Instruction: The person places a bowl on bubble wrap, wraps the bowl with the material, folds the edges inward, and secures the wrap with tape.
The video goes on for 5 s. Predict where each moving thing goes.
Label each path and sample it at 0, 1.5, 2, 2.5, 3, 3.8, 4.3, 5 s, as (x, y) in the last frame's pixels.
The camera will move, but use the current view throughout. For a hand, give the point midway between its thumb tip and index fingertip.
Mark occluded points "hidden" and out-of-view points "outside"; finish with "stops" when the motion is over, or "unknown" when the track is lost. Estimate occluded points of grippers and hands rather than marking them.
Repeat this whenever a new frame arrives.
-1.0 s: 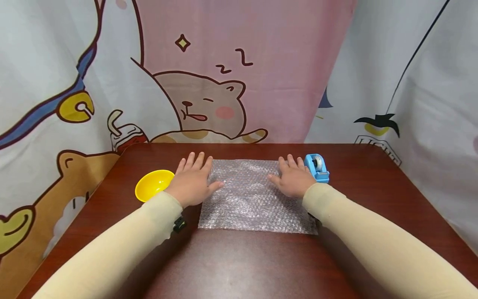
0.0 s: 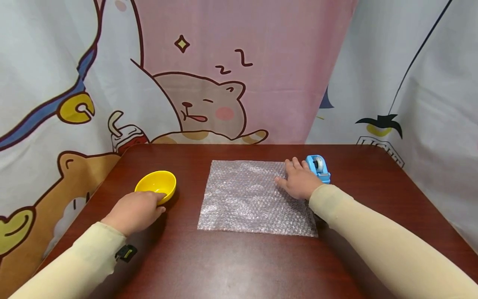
yellow bowl: (156, 187) (190, 176) (215, 173) (231, 174) (243, 177) (253, 182) stops
left hand: (169, 206) (194, 196) (218, 194) (231, 195) (242, 198) (252, 203) stops

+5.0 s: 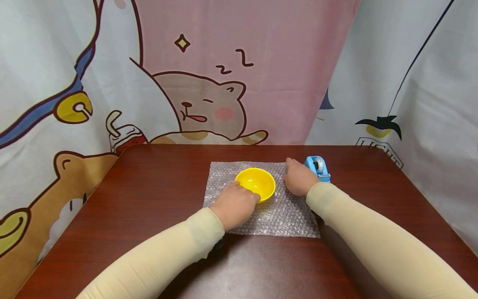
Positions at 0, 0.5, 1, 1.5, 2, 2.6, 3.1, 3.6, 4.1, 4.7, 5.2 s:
left hand: (255, 205) (255, 205) (256, 205) (256, 206) (256, 205) (258, 203) (258, 196) (257, 191) (257, 190) stops
right hand: (293, 168) (298, 164) (299, 164) (297, 166) (293, 165) (289, 163) (283, 166) (275, 170) (271, 176) (265, 183) (262, 188)

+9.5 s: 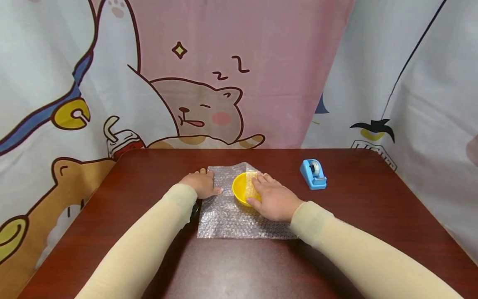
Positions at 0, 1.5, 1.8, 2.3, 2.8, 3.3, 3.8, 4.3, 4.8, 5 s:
left hand: (221, 182) (223, 181) (224, 181) (221, 176) (215, 170) (216, 168) (221, 163) (227, 161) (233, 160) (236, 162)

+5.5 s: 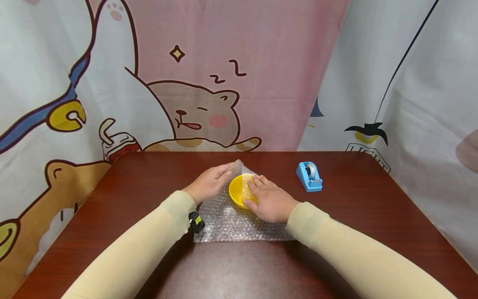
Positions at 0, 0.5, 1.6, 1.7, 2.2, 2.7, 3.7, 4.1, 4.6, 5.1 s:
left hand: (240, 168) (248, 177) (254, 188) (254, 189) (258, 190) stops

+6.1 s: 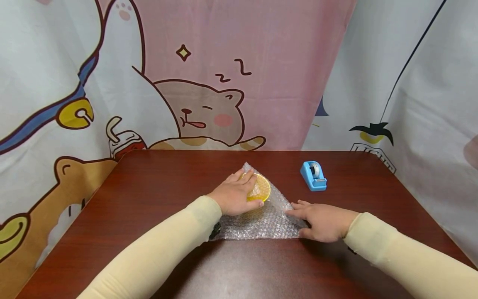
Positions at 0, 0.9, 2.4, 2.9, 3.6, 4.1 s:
bubble wrap sheet: (254, 209) (254, 209) (248, 206) (246, 206) stops
right hand: (296, 226) (301, 216) (281, 197) (276, 190) (269, 186) (268, 187)

